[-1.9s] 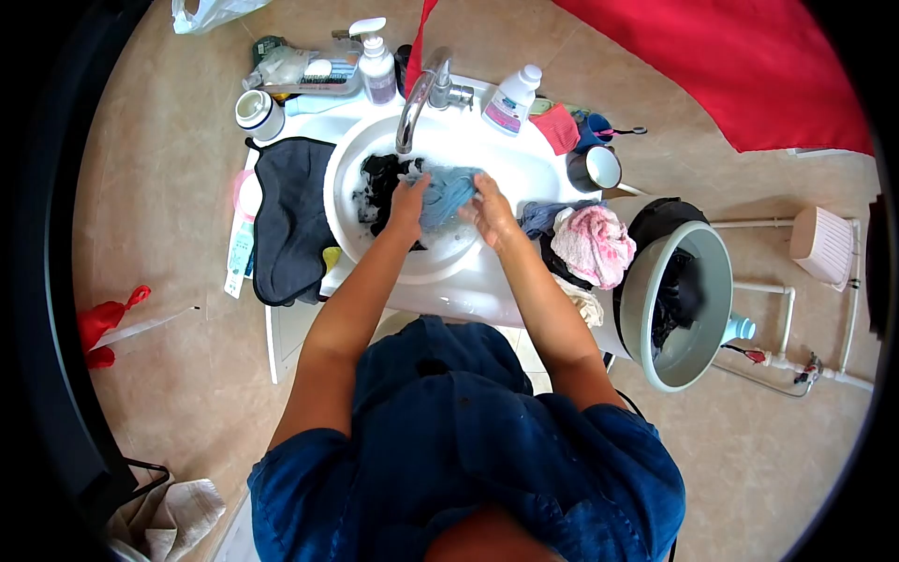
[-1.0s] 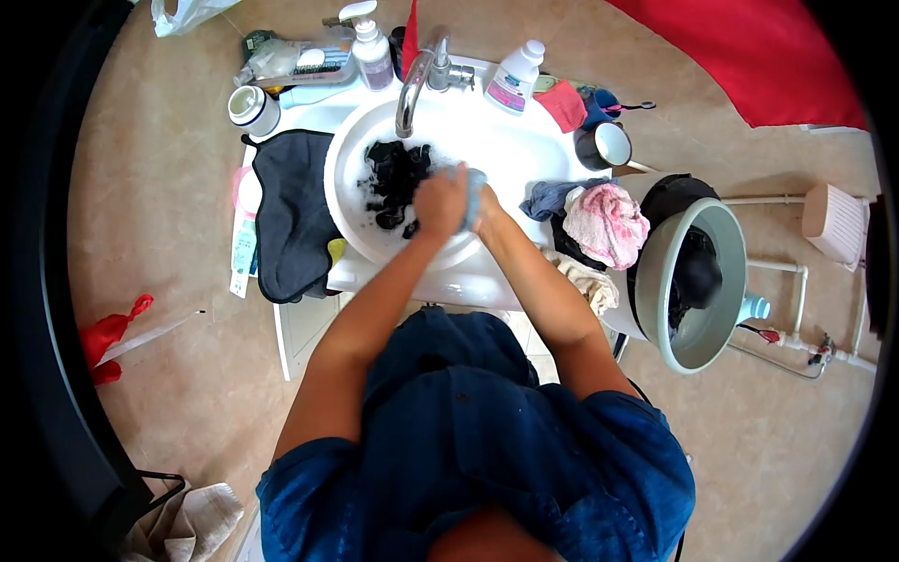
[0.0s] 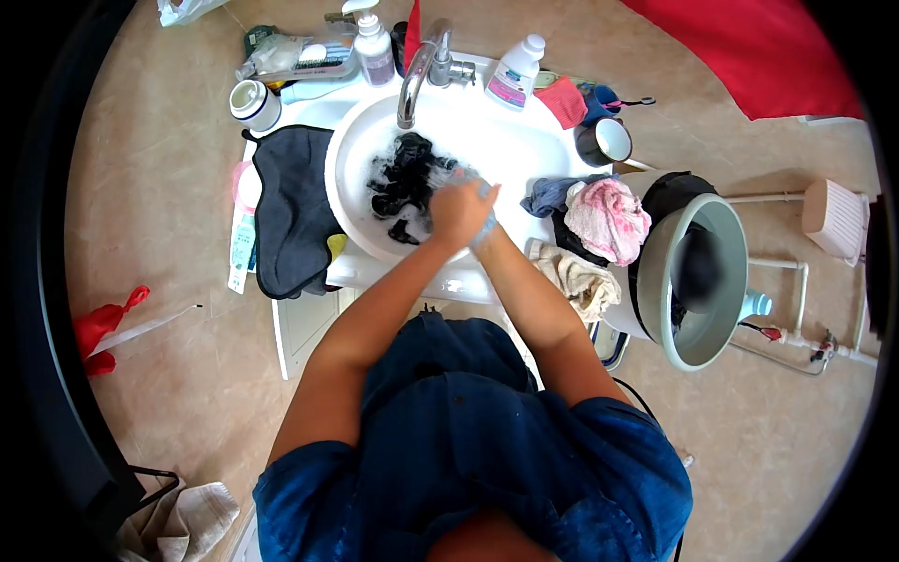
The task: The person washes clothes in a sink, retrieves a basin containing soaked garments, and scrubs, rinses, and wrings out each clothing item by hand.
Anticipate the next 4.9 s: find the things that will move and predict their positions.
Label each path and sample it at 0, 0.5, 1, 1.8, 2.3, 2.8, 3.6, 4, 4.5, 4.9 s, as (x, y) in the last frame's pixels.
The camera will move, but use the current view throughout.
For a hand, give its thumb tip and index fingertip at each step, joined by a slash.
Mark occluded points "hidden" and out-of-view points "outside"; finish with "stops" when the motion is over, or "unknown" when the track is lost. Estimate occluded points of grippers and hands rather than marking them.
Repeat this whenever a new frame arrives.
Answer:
light blue garment: (478, 204) (457, 202) (444, 189) (471, 139) (472, 138) (478, 175) (457, 175) (452, 190) (455, 198) (446, 205)
left hand: (501, 188)/(479, 189) (439, 159)/(427, 176) (429, 199)/(429, 191) (396, 155)/(385, 153) (431, 157)/(431, 152) (499, 177)/(473, 184) (448, 199)/(433, 201) (461, 193)/(449, 195) (456, 161)/(441, 177) (427, 164)/(412, 184)
right hand: (458, 177)/(442, 175) (463, 175)/(446, 183) (459, 204)/(454, 192) (497, 104)/(484, 86) (523, 103)/(513, 82) (452, 174)/(440, 180) (452, 189)/(458, 174) (459, 180)/(446, 182) (449, 180)/(431, 185) (468, 172)/(452, 184)

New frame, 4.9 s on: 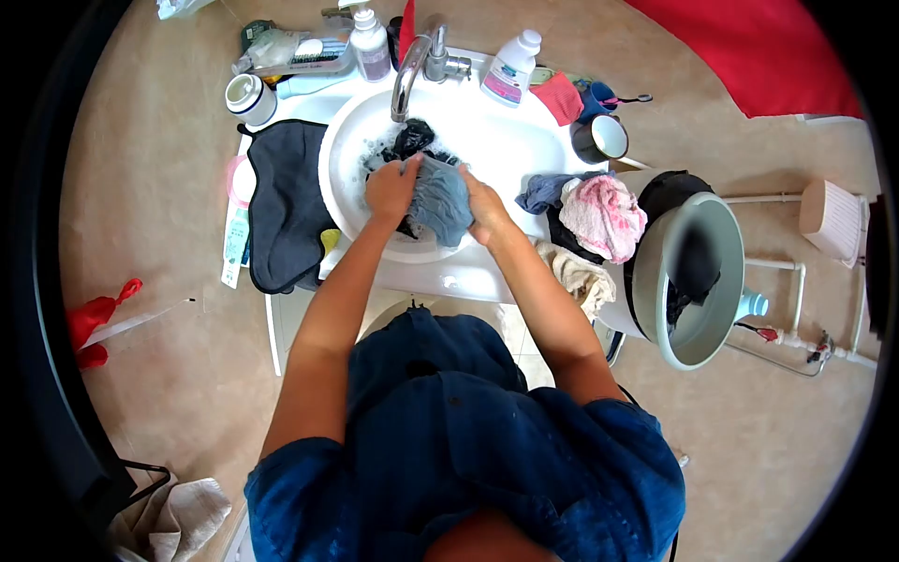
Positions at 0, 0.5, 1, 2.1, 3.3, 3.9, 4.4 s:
light blue garment: (440, 200) (437, 197) (438, 179) (436, 197) (436, 172) (461, 198) (624, 198)
left hand: (420, 158)/(406, 178) (435, 214)/(425, 207) (411, 167)/(435, 182) (424, 202)/(410, 217) (421, 147)/(456, 155) (457, 171)/(457, 190) (472, 151)/(466, 147)
right hand: (462, 166)/(446, 178) (443, 205)/(446, 191) (459, 158)/(441, 151) (454, 195)/(458, 179) (411, 203)/(400, 189) (472, 163)/(464, 158) (657, 187)/(660, 166)

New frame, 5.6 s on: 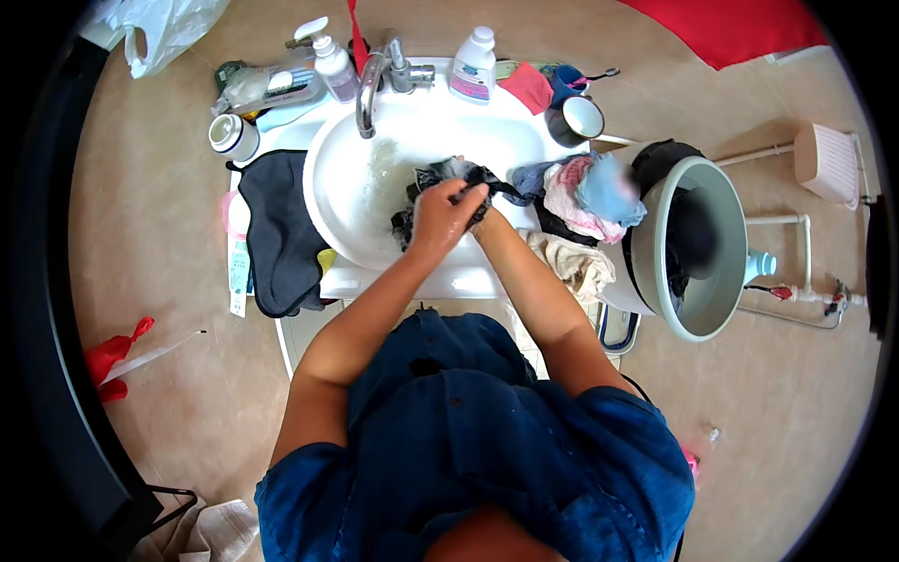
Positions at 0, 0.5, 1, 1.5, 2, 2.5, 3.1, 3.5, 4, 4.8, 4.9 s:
black garment with white trim: (449, 185) (402, 188) (414, 217) (416, 195) (404, 187) (397, 181) (406, 182) (405, 195) (414, 192) (428, 175) (422, 174)
left hand: (483, 189)/(467, 202) (358, 165)/(350, 173) (412, 204)/(405, 173) (469, 189)/(458, 183) (359, 164)/(346, 166) (417, 223)/(415, 204) (384, 164)/(391, 158) (408, 176)/(418, 168) (381, 188)/(366, 169) (380, 183)/(385, 167) (361, 182)/(364, 162)
right hand: (454, 159)/(431, 170) (431, 188)/(435, 175) (430, 205)/(427, 188) (437, 165)/(414, 174) (435, 179)/(438, 168) (600, 210)/(596, 172) (598, 204)/(607, 168) (411, 224)/(436, 169) (444, 147)/(431, 149) (481, 142)/(483, 123) (487, 142)/(486, 119)

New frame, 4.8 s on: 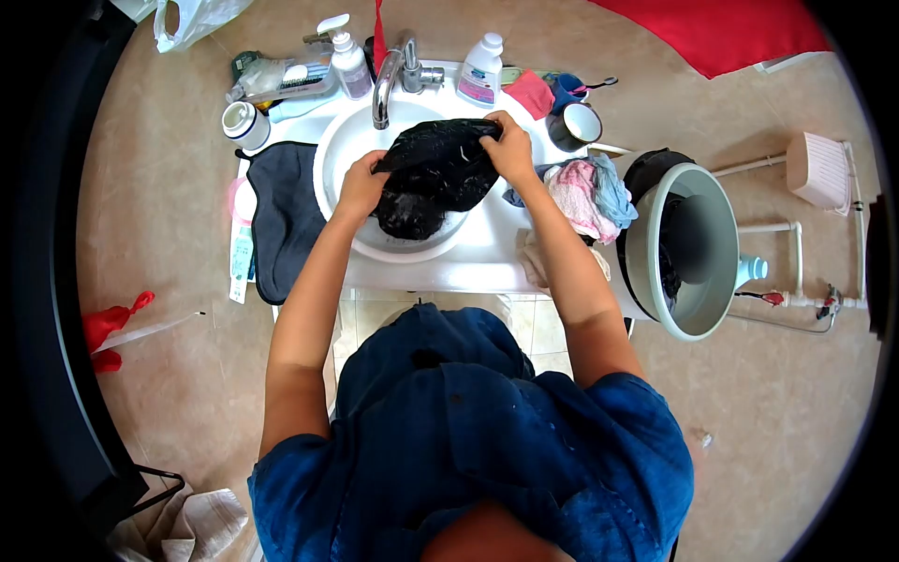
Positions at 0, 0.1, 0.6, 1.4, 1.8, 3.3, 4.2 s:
black garment with white trim: (433, 173) (427, 171) (427, 163) (423, 195) (417, 186) (400, 220) (413, 207)
left hand: (389, 174)/(394, 160) (371, 172)/(375, 153) (365, 166)/(364, 167) (441, 166)/(432, 154) (349, 216)/(370, 174) (393, 198)/(378, 182) (438, 146)/(428, 148)
right hand: (486, 140)/(489, 123) (492, 140)/(492, 118) (489, 121)/(488, 117) (464, 178)/(475, 158) (500, 134)/(485, 123) (422, 200)/(427, 189) (437, 149)/(417, 160)

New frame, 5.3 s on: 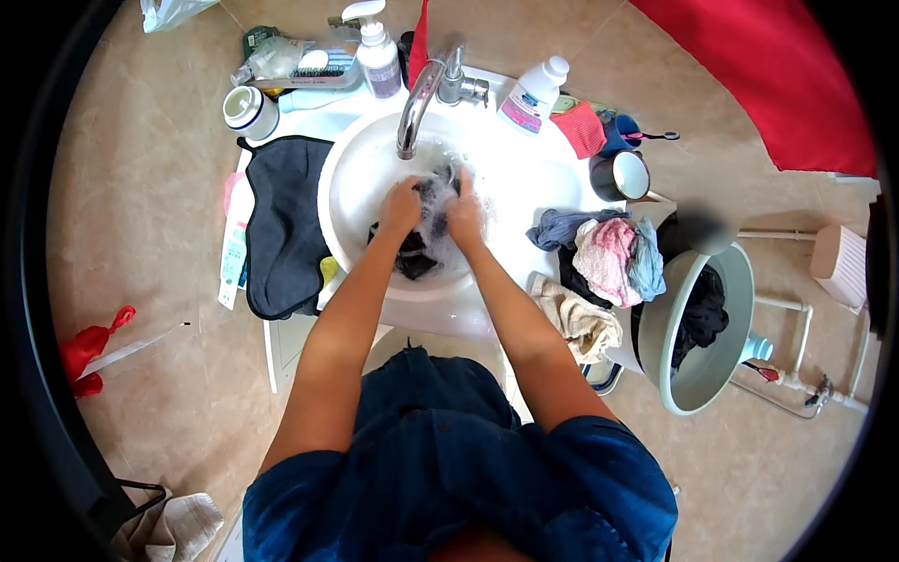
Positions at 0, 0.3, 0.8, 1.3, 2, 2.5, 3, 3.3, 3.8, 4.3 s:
black garment with white trim: (426, 225) (439, 218) (433, 215) (428, 215) (437, 219) (441, 201) (428, 214) (444, 204) (452, 208) (431, 198)
left hand: (414, 191)/(416, 183) (514, 249)/(505, 242) (414, 167)/(404, 169) (429, 232)/(415, 187) (506, 250)/(505, 248) (398, 178)/(389, 175) (414, 234)/(414, 211) (432, 212)/(436, 200) (455, 198)/(447, 197) (408, 210)/(405, 163)
right hand: (447, 198)/(462, 174) (475, 196)/(451, 194) (467, 182)/(455, 185) (460, 221)/(461, 186) (467, 200)/(445, 197) (485, 181)/(485, 174) (445, 218)/(439, 195) (461, 178)/(440, 188) (466, 171)/(443, 180) (455, 222)/(466, 194)

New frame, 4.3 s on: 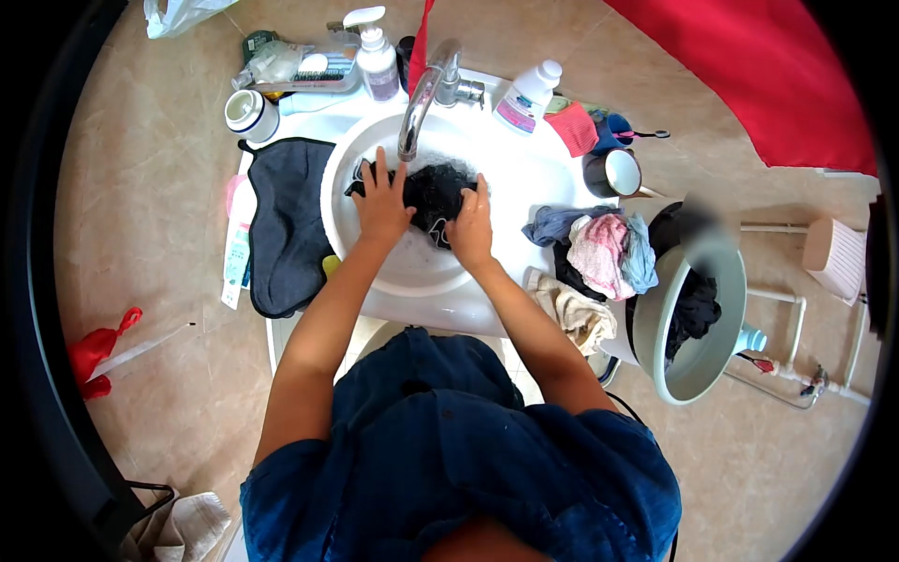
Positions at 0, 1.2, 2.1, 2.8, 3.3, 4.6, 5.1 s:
black garment with white trim: (430, 197) (446, 200) (427, 198) (431, 203) (476, 208) (472, 219) (471, 248)
left hand: (407, 209)/(404, 164) (498, 228)/(484, 234) (428, 217)/(425, 177) (403, 196)/(394, 205) (446, 191)/(460, 190) (450, 179)/(463, 182) (479, 248)/(473, 242)
right hand: (453, 220)/(463, 193) (458, 197)/(439, 197) (439, 224)/(443, 193) (454, 204)/(457, 194) (520, 189)/(521, 168) (506, 192)/(491, 189) (470, 224)/(456, 221)

